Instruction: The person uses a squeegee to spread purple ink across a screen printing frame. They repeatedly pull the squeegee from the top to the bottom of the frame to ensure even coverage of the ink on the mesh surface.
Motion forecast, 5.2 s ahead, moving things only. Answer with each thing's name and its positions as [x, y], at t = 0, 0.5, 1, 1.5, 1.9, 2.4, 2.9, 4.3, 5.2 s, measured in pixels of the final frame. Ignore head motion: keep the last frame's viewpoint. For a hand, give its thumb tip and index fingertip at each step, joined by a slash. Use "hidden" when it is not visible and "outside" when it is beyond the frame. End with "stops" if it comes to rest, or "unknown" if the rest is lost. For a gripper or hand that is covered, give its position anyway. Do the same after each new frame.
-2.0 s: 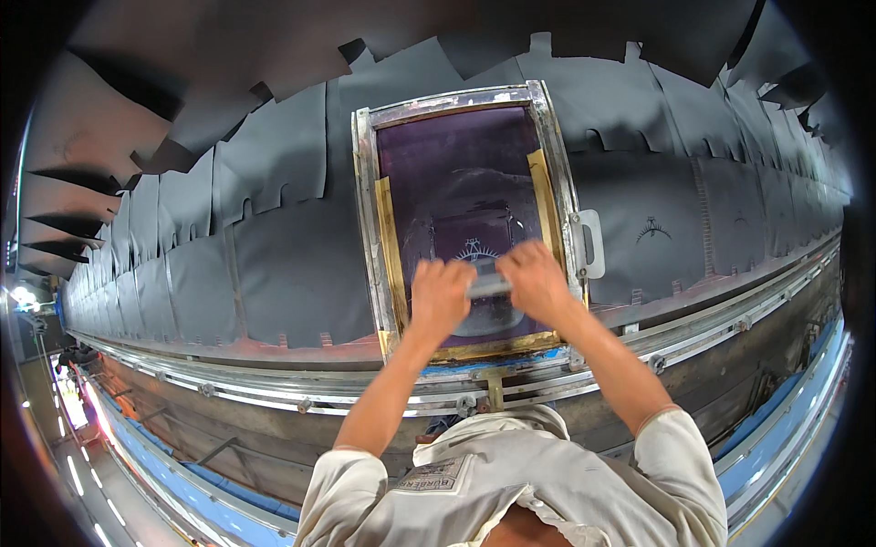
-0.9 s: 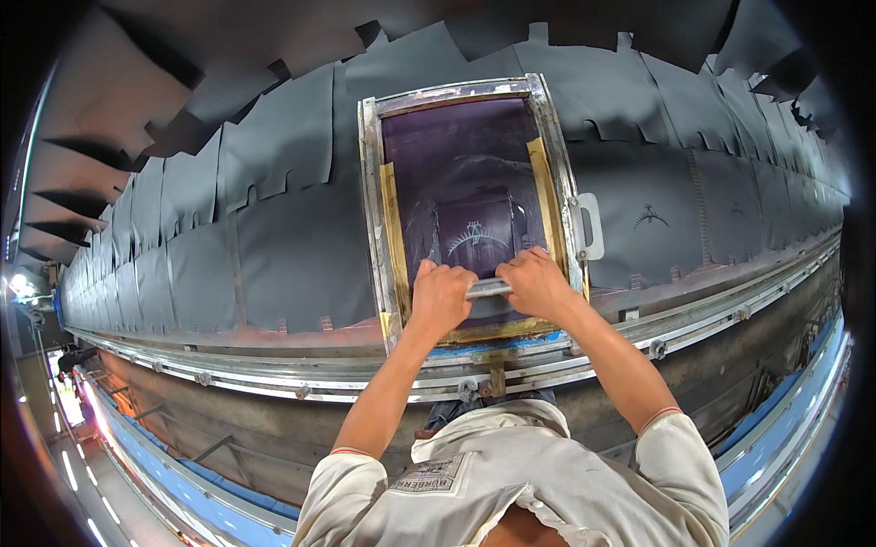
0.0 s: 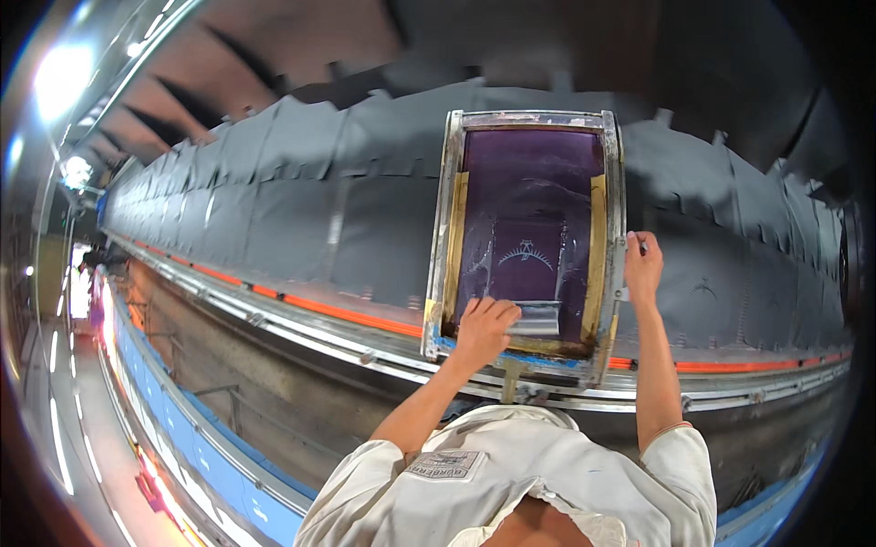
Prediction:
metal-handled squeegee: [524, 317] [497, 311] [515, 264] [516, 247] [518, 252] [516, 294] [524, 217] [510, 320] [507, 250]
screen printing frame with purple mesh: [526, 239] [505, 229] [512, 225] [512, 225] [512, 225] [512, 225] [512, 225] [517, 239] [503, 227]
left hand: [501, 331]/[515, 312] [473, 331]/[488, 318] [493, 269]/[503, 257] [502, 249]/[505, 242] [503, 253]/[505, 248] [493, 293]/[504, 283] [513, 224]/[509, 214] [491, 327]/[509, 309] [497, 257]/[496, 243]
right hand: [626, 237]/[625, 240] [604, 230]/[604, 229] [596, 228]/[604, 222] [533, 257]/[534, 247] [534, 266]/[537, 255] [531, 302]/[531, 289] [537, 230]/[540, 222] [620, 233]/[621, 240] [607, 232]/[611, 236]

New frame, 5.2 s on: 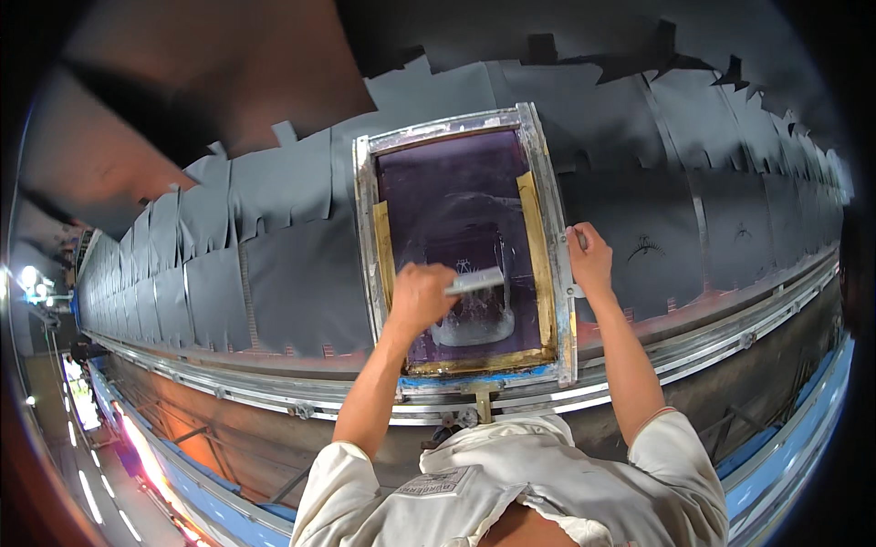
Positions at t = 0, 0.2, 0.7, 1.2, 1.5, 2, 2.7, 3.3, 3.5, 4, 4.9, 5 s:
metal-handled squeegee: [468, 283] [464, 240] [475, 287] [469, 236] [475, 296] [466, 238] [478, 326] [482, 332] [489, 344] [482, 341] [416, 339] [411, 352]
screen printing frame with purple mesh: [463, 246] [462, 247] [462, 247] [462, 247] [462, 247] [462, 247] [462, 247] [474, 247] [480, 250] [472, 246] [488, 258] [488, 265]
left hand: [460, 292]/[455, 279] [451, 253]/[445, 240] [456, 294]/[456, 286] [457, 247]/[453, 239] [451, 297]/[460, 288] [454, 249]/[447, 241] [459, 325]/[458, 320] [458, 342]/[472, 323] [464, 360]/[475, 338] [457, 341]/[477, 331] [425, 355]/[413, 355] [421, 358]/[412, 359]
right hand: [569, 230]/[576, 232] [514, 227]/[523, 211] [494, 294]/[493, 282] [490, 247]/[491, 236] [499, 296]/[492, 280] [487, 248]/[486, 237] [491, 329]/[496, 301] [581, 223]/[586, 226] [588, 228]/[589, 232] [582, 227]/[585, 229] [589, 230]/[592, 224] [593, 232]/[595, 226]

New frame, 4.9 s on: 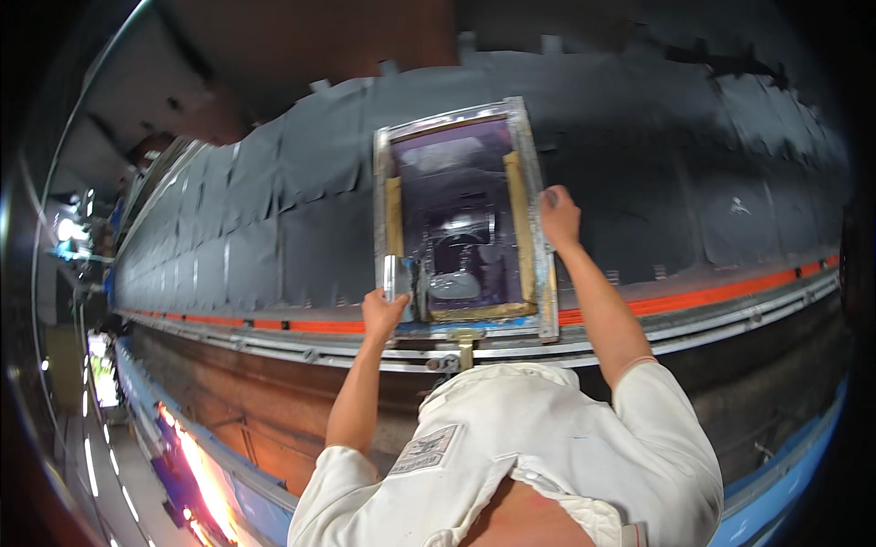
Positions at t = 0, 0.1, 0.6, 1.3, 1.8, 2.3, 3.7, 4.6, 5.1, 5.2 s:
metal-handled squeegee: [398, 283] [396, 296] [450, 240] [445, 196] [451, 265] [447, 191] [466, 294] [444, 166] [439, 254] [439, 241]
screen printing frame with purple mesh: [461, 222] [461, 227] [451, 219] [438, 204] [438, 204] [438, 204] [464, 230] [461, 215] stops
left hand: [405, 296]/[396, 298] [403, 301]/[397, 305] [447, 255]/[441, 249] [434, 207]/[433, 198] [432, 265]/[433, 260] [438, 198]/[435, 188] [445, 307]/[454, 289] [434, 176]/[430, 170] [427, 255]/[428, 247] [426, 244]/[427, 236]
right hand: [542, 192]/[547, 189] [544, 193]/[549, 190] [542, 189]/[545, 188] [455, 200]/[461, 189] [468, 265]/[465, 255] [460, 196]/[463, 190] [558, 199]/[558, 202] [454, 168]/[460, 157] [457, 251]/[455, 241] [457, 244]/[456, 234]

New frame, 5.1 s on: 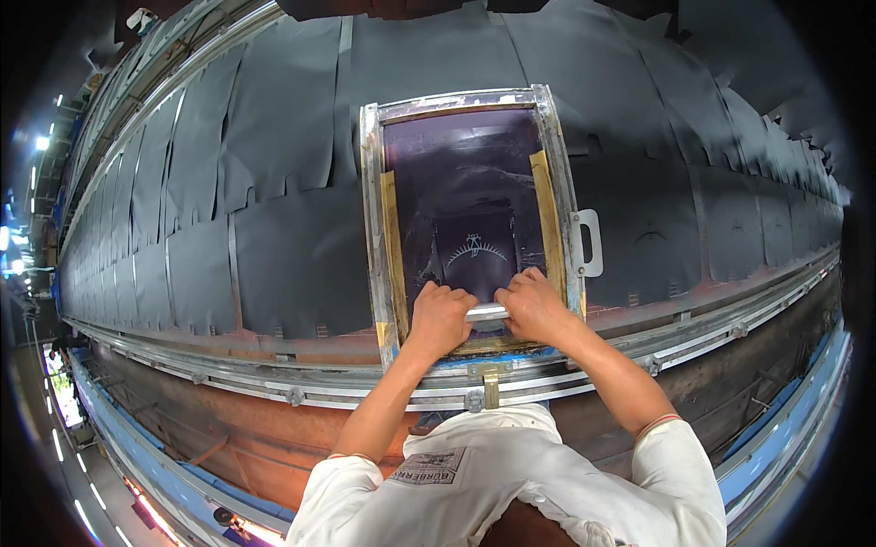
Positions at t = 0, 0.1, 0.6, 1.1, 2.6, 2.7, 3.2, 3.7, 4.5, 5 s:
metal-handled squeegee: [486, 313] [485, 295] [485, 267] [475, 196] [557, 379] [587, 410] [545, 467] [523, 187] [481, 219] [486, 342]
screen printing frame with purple mesh: [469, 227] [469, 227] [469, 227] [469, 227] [514, 255] [531, 272] [498, 263] [468, 218] stops
left hand: [469, 314]/[471, 304] [467, 300]/[469, 290] [465, 269]/[470, 258] [463, 209]/[458, 199] [535, 391]/[551, 371] [564, 420]/[578, 405] [519, 477]/[539, 470] [501, 208]/[499, 192] [460, 230]/[462, 217] [461, 346]/[462, 338]
right hand: [509, 309]/[507, 297] [507, 299]/[506, 287] [507, 268]/[502, 253] [495, 206]/[495, 197] [652, 277]/[649, 282] [685, 305]/[680, 307] [683, 297]/[676, 299] [547, 207]/[548, 182] [507, 231]/[508, 218] [515, 339]/[510, 325]

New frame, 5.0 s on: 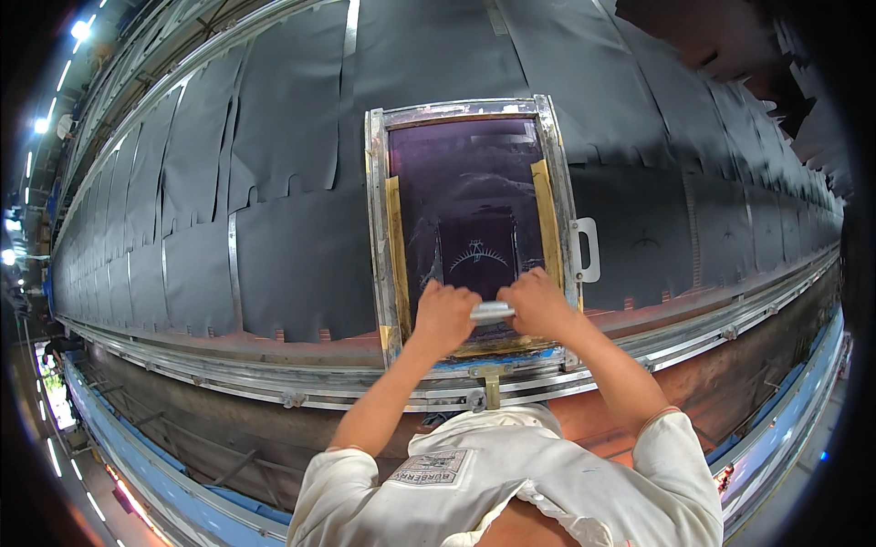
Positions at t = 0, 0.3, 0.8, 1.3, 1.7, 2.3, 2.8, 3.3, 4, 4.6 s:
metal-handled squeegee: [490, 312] [490, 214] [492, 282] [506, 257] [544, 369] [575, 333] [578, 277] [583, 351] [584, 356] [585, 278]
screen printing frame with purple mesh: [472, 232] [472, 232] [472, 232] [485, 256] [531, 260] [572, 280] [620, 304] stops
left hand: [472, 314]/[473, 307] [477, 228]/[474, 216] [479, 289]/[476, 282] [492, 268]/[487, 261] [518, 380]/[535, 367] [566, 337]/[568, 329] [567, 286]/[564, 277] [573, 352]/[576, 344] [572, 352]/[577, 346] [576, 287]/[573, 279]
right hand: [512, 311]/[508, 301] [507, 227]/[510, 218] [511, 291]/[511, 280] [613, 247]/[616, 246] [649, 252]/[649, 254] [636, 260]/[634, 261] [589, 287]/[591, 275] [595, 349]/[596, 342] [597, 350]/[595, 344] [596, 288]/[596, 280]

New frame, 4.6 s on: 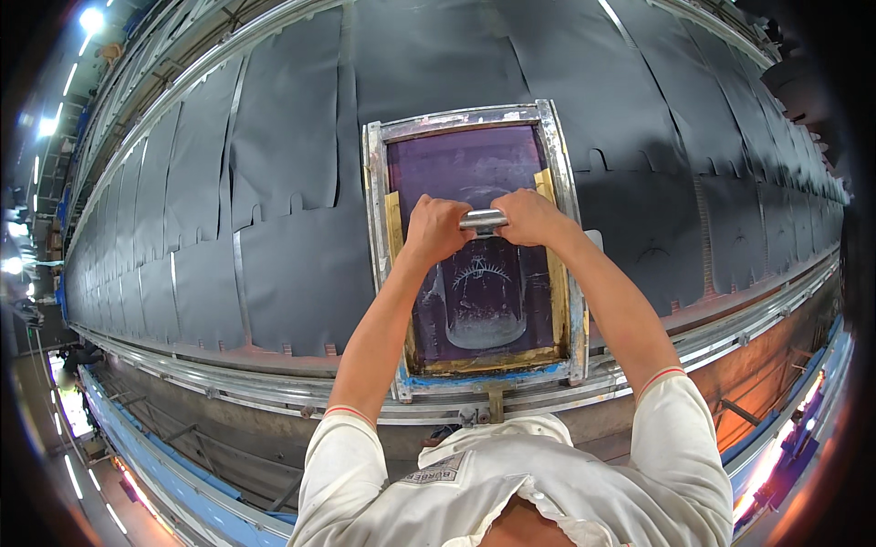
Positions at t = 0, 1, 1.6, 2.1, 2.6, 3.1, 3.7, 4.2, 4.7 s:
metal-handled squeegee: [482, 220] [494, 287] [431, 300] [417, 251] [417, 187] [421, 286] [414, 225] [410, 194] [418, 250]
screen printing frame with purple mesh: [472, 246] [479, 231] [425, 230] [423, 211] stops
left hand: [470, 232]/[463, 223] [472, 295]/[481, 279] [423, 307]/[422, 294] [409, 261]/[404, 249] [402, 198]/[398, 187] [405, 283]/[408, 272] [397, 231]/[400, 222] [398, 206]/[395, 196] [406, 254]/[402, 245]
right hand: [501, 232]/[503, 223] [585, 207]/[589, 208] [526, 199]/[530, 200] [515, 185]/[517, 189] [445, 175]/[454, 162] [440, 277]/[438, 269] [435, 227]/[432, 220] [429, 201]/[429, 194] [436, 254]/[436, 244]

